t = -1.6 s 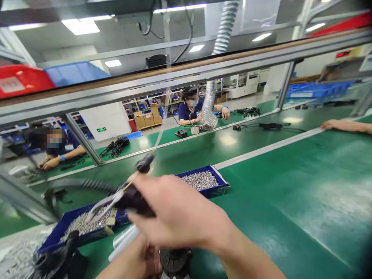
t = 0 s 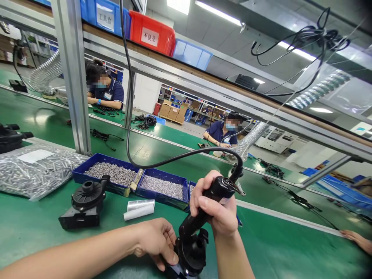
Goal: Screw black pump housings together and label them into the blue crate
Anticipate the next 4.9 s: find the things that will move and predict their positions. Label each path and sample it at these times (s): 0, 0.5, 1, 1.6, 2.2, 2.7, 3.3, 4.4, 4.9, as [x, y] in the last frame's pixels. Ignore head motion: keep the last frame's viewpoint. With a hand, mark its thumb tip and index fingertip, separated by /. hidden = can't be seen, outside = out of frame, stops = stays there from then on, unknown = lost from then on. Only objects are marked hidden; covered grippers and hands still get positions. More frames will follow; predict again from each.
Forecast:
black electric screwdriver: [207, 208] [209, 213] [206, 214] [214, 218] [220, 206] [211, 200] [212, 201] [219, 215] [214, 213]
left hand: [182, 272]/[176, 255] [183, 273]/[179, 256] [184, 274]/[177, 253] [171, 235]/[172, 230] [157, 227]/[158, 230] [172, 236]/[166, 237] [177, 235]/[170, 233] [177, 245]/[175, 243] [179, 245]/[178, 242]
right hand: [200, 199]/[208, 190] [208, 214]/[213, 201] [199, 216]/[207, 204] [200, 209]/[209, 202] [215, 209]/[215, 195] [201, 180]/[206, 181] [203, 179]/[210, 183] [214, 195]/[219, 193] [204, 201]/[209, 197]

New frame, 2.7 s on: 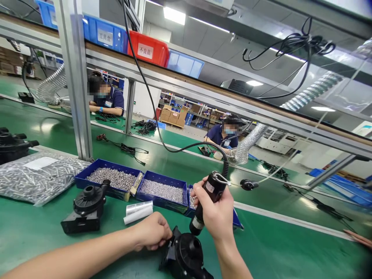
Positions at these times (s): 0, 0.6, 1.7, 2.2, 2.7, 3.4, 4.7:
black electric screwdriver: [207, 201] [208, 203] [213, 215] [208, 213] [206, 215] [213, 211] [216, 209]
black pump housing: [185, 257] [183, 254] [191, 260] [189, 262] [187, 260] [192, 259] [192, 259]
left hand: [171, 240]/[165, 241] [176, 239]/[170, 237] [175, 249]/[174, 247] [178, 249]/[177, 246] [182, 248]/[177, 243] [159, 222]/[159, 228] [167, 235]/[170, 235]
right hand: [196, 182]/[202, 184] [198, 181]/[206, 185] [208, 196]/[213, 194] [198, 202]/[203, 198] [195, 208]/[201, 203] [201, 187]/[208, 190] [206, 189]/[212, 189]

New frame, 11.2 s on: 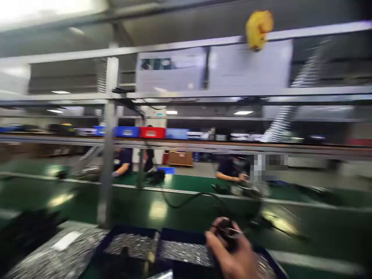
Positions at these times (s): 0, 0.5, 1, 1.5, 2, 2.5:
black electric screwdriver: hidden [238, 257] [232, 257] [231, 256] [233, 255] [228, 260]

